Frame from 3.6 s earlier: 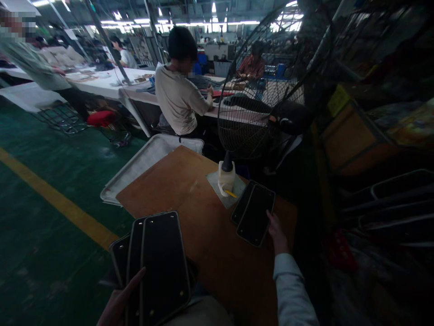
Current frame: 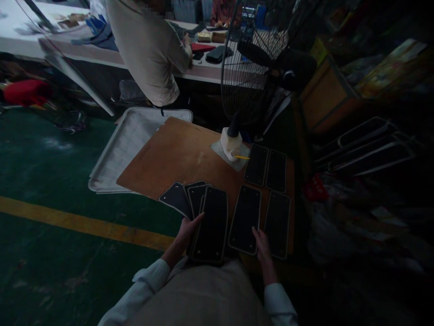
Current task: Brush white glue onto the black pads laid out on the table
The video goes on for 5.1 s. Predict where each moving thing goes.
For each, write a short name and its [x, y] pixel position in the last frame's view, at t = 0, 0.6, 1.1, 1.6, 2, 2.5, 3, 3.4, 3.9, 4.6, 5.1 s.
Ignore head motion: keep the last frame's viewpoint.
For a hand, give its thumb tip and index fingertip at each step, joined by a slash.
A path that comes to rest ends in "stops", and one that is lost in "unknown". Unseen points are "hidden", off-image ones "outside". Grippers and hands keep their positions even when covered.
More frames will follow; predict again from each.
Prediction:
stack of black pads: [207, 224] [210, 220] [200, 215] [184, 207] [170, 185] [158, 185] [157, 188] [154, 189] [146, 189] [131, 175] [127, 165]
black pad with pale trim: [236, 213] [253, 214] stops
black pad with pale trim: [212, 225] [211, 221] [220, 216] [227, 207] stops
black pad with pale trim: hidden hidden hidden [186, 214] [187, 204] [206, 198] stops
black pad with pale trim: hidden hidden hidden hidden hidden [165, 190] [165, 192] [167, 194] [179, 192] [184, 190] [184, 190]
black pad with pale trim: hidden hidden hidden hidden hidden hidden hidden hidden [148, 193] [140, 183] [138, 174]
left hand: [205, 214]/[203, 215] [207, 210]/[204, 209] [202, 205]/[200, 210] [182, 194]/[181, 198] [173, 181]/[175, 187] [157, 177]/[158, 178] [157, 180]/[158, 181] [154, 179]/[157, 181] [143, 180]/[145, 178] [131, 168]/[133, 167] [124, 159]/[129, 160]

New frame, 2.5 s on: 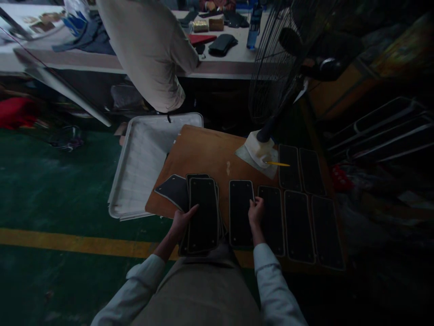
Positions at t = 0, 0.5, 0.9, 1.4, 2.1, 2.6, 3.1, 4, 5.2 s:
stack of black pads: [202, 215] [201, 218] [198, 220] [190, 222] [169, 209] [159, 195] [141, 187] [138, 188] [119, 180]
black pad with pale trim: [203, 215] [203, 217] [204, 218] [215, 213] [220, 209] [220, 209] [220, 209] [220, 209] [212, 201]
black pad with pale trim: hidden hidden hidden [190, 224] [178, 213] [171, 201] [188, 200] stops
black pad with pale trim: hidden hidden hidden hidden hidden hidden [130, 175] [133, 179] [175, 188]
left hand: [199, 206]/[198, 205] [200, 210]/[197, 208] [198, 209]/[196, 208] [187, 213]/[183, 208] [170, 201]/[167, 197] [155, 189]/[157, 187] [135, 184]/[137, 181] [133, 187]/[136, 184] [112, 179]/[113, 174]
right hand: [251, 200]/[253, 199] [240, 201]/[243, 196] [211, 214]/[219, 210] [223, 207]/[225, 208] [188, 207]/[196, 209] [181, 194]/[183, 200] [196, 192]/[197, 195] [154, 193]/[164, 190] [195, 204]/[199, 199]

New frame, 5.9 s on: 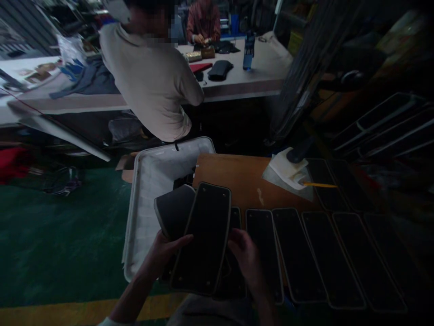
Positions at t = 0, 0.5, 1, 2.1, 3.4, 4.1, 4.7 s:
stack of black pads: [184, 237] [218, 216] [216, 221] [214, 211] [181, 202] [182, 201] [175, 196]
black pad with pale trim: [202, 238] [249, 205] [258, 181] stops
black pad with pale trim: [175, 213] [210, 198] [201, 208] [213, 183] [230, 177] stops
black pad with pale trim: hidden hidden hidden hidden [193, 205] [197, 206] [204, 199]
left hand: [191, 236]/[190, 224] [222, 204]/[219, 199] [208, 210]/[206, 207] [222, 195]/[219, 192] [174, 189]/[169, 184] [177, 189]/[174, 185] [183, 188]/[178, 178]
right hand: [230, 241]/[233, 230] [261, 198]/[256, 199] [262, 173]/[263, 177] [226, 189]/[231, 189] [244, 184]/[244, 189] [238, 186]/[241, 189] [203, 190]/[207, 191]

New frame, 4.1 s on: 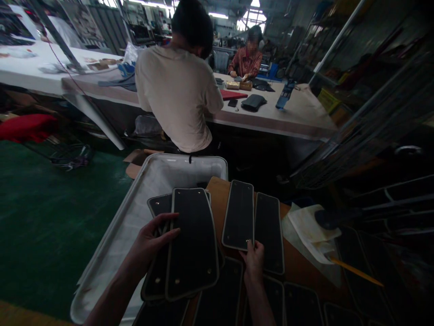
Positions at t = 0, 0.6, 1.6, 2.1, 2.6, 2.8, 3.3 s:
stack of black pads: [180, 246] [175, 239] [120, 250] [123, 251] [151, 285] outside hidden
black pad with pale trim: [192, 242] [203, 236] [214, 210] [213, 207] [213, 191] stops
left hand: [180, 229]/[177, 216] [188, 232]/[186, 210] [113, 235]/[101, 215] [116, 235]/[109, 213] [135, 278]/[134, 227] outside/[130, 277] unknown
right hand: [250, 238]/[251, 240] [210, 238]/[213, 236] [217, 207]/[217, 214] [216, 213]/[222, 212] [186, 263]/[203, 239] [195, 325]/[209, 271] unknown

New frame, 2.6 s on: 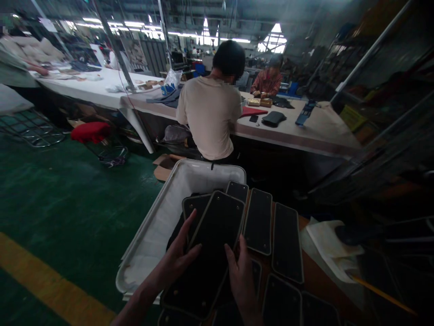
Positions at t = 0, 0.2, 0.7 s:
stack of black pads: [205, 254] [215, 299] hidden
left hand: [202, 243]/[196, 211] [214, 295]/[205, 238] unknown
right hand: [227, 245]/[236, 232] [240, 285]/[245, 255] outside

